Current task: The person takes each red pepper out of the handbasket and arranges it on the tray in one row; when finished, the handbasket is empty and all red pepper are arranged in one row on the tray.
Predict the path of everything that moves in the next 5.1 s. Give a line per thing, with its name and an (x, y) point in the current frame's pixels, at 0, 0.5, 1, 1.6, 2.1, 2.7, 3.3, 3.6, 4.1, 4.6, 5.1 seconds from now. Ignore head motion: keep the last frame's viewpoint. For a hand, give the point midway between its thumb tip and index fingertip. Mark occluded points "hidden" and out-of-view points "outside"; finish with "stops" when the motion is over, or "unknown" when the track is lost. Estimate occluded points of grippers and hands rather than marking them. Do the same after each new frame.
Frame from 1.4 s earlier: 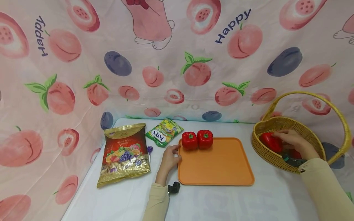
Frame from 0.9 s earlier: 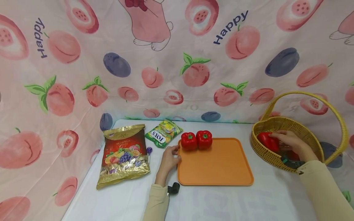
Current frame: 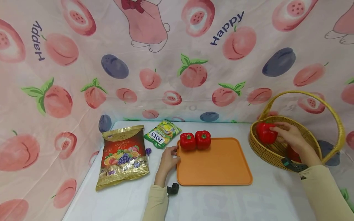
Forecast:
red bell pepper: (267, 133) (266, 128) (257, 128) (249, 130) (241, 133) (229, 136) (222, 138) (221, 139) stops
right hand: (272, 125) (272, 122) (264, 123) (256, 125) (248, 127) (234, 131) (227, 136) (225, 136) stops

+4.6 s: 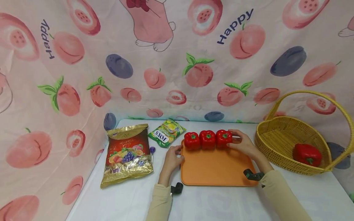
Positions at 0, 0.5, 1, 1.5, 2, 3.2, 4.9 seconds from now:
right hand: (228, 137) (228, 136) (228, 136) (232, 135) (245, 131) (282, 133) unknown

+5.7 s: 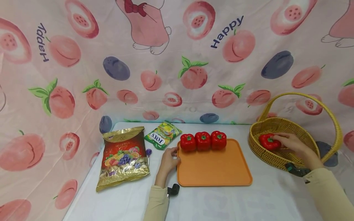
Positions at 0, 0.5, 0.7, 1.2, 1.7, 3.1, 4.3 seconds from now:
red bell pepper: (270, 142) (270, 138) (269, 135) (263, 131) (254, 132) (237, 144) (235, 142)
right hand: (273, 136) (273, 133) (272, 131) (267, 126) (259, 127) (240, 138) (241, 137)

